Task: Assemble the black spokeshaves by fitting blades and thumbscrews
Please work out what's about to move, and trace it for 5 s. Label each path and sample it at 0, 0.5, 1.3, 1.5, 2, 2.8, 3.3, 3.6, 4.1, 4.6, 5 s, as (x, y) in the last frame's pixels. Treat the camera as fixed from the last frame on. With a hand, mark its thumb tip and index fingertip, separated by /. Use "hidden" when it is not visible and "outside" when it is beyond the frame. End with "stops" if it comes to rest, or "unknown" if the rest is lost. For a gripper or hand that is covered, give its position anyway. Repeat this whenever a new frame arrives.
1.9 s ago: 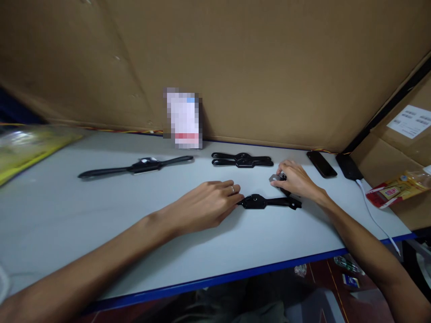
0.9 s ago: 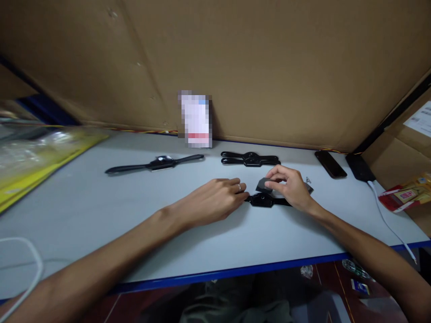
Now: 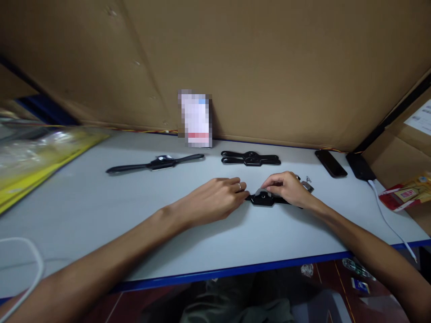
silver thumbscrew: (308, 179) (308, 179) (308, 179) (308, 179) (308, 179) (307, 180) (280, 180) (264, 194) stops
right hand: (267, 189)/(262, 192) (264, 190)/(261, 193) (265, 190)/(263, 195) (264, 190)/(263, 194) (293, 158)/(296, 168) (309, 182)/(305, 180) (281, 178)/(282, 178) (263, 192)/(264, 194) (264, 191)/(265, 193) (263, 190)/(266, 193) (263, 188)/(268, 193)

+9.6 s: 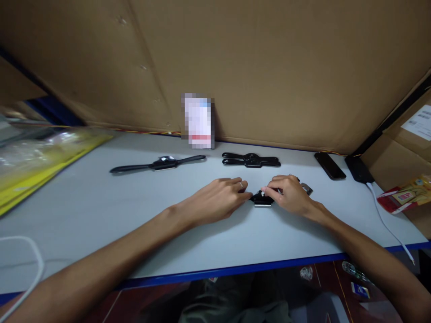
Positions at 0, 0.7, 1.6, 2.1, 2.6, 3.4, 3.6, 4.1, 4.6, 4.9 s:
left hand: (240, 196)/(247, 199) (243, 197)/(248, 199) (248, 199)/(256, 196) (247, 201)/(251, 197) stops
right hand: (261, 188)/(267, 201) (264, 185)/(272, 199) (275, 202)/(268, 201) (275, 202)/(268, 201) (274, 198)/(266, 195) (272, 197)/(264, 204) (269, 199)/(256, 203) (266, 196)/(259, 195) (260, 196)/(261, 196) (260, 196)/(263, 196)

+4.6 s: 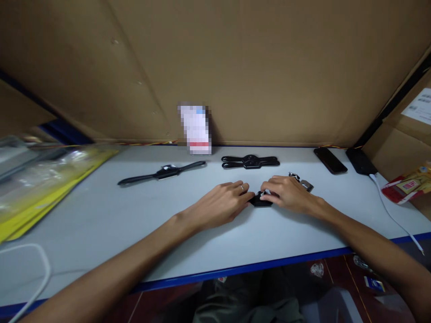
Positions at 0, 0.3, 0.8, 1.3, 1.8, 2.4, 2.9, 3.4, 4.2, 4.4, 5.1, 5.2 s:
black spokeshave: (261, 201) (261, 201) (261, 200) (261, 198) (258, 196) (258, 197) (260, 196) (200, 197) (123, 204) stops
black spokeshave: (252, 165) (252, 165) (252, 165) (252, 165) (252, 165) (252, 165) (252, 165) (252, 165) (252, 165) (251, 183) (253, 188) (253, 188)
left hand: (248, 201)/(250, 199) (248, 201)/(250, 199) (248, 201)/(250, 199) (248, 200)/(250, 198) (249, 201)/(246, 194) (250, 201)/(240, 199) (242, 193)/(244, 199) (245, 190)/(246, 195) (238, 178)/(240, 165) (240, 186)/(236, 187) (239, 190)/(245, 186) (239, 191)/(246, 187)
right hand: (261, 196)/(262, 196) (261, 195)/(264, 195) (262, 192)/(264, 192) (278, 197)/(276, 198) (273, 196)/(273, 198) (273, 196)/(273, 199) (289, 193)/(287, 194) (267, 182)/(260, 175) (273, 178)/(268, 166) (276, 168)/(270, 167) (304, 202)/(294, 181) (302, 198)/(293, 182)

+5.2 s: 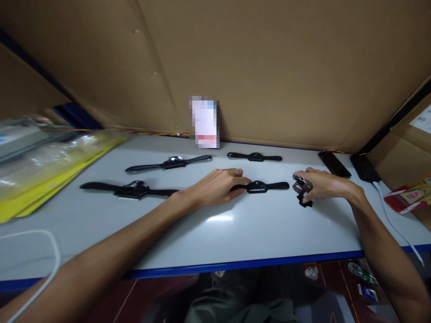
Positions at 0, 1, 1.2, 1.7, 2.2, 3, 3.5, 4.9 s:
black spokeshave: (257, 187) (267, 202) stops
slotted steel blade: (307, 187) (293, 183) (293, 183) (298, 182) (276, 188) (268, 198) stops
black cap iron: (305, 201) (284, 188) stops
left hand: (243, 188)/(249, 185) (252, 200)/(258, 200) stops
right hand: (304, 200)/(296, 183) (300, 160)/(295, 161) (295, 169)/(289, 170) (296, 189)/(297, 181) (279, 188)/(281, 185) (270, 193)/(269, 198) (271, 192)/(270, 197) (273, 184)/(274, 186)

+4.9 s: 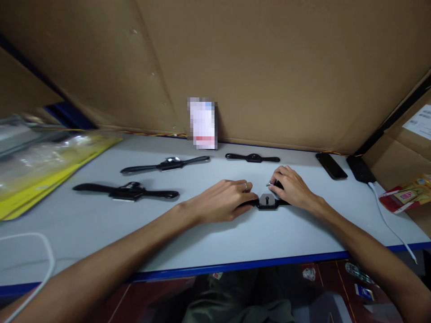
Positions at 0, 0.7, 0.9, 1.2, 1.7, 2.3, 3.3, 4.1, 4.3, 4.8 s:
black cap iron: (282, 189) (282, 189) (282, 189) (284, 188) (288, 185) (268, 201) stops
silver thumbscrew: (269, 184) (288, 172) (291, 170) (291, 171) (291, 171) (291, 172) (290, 172) (289, 169) (289, 162) (288, 162)
right hand: (271, 185)/(272, 187) (292, 170)/(290, 174) (297, 171)/(295, 175) (289, 186)/(287, 183) (288, 192)/(285, 192) (271, 200)/(265, 200) (291, 175)/(291, 174) (288, 169)/(291, 172) (290, 161)/(294, 165) (290, 163)/(288, 160)

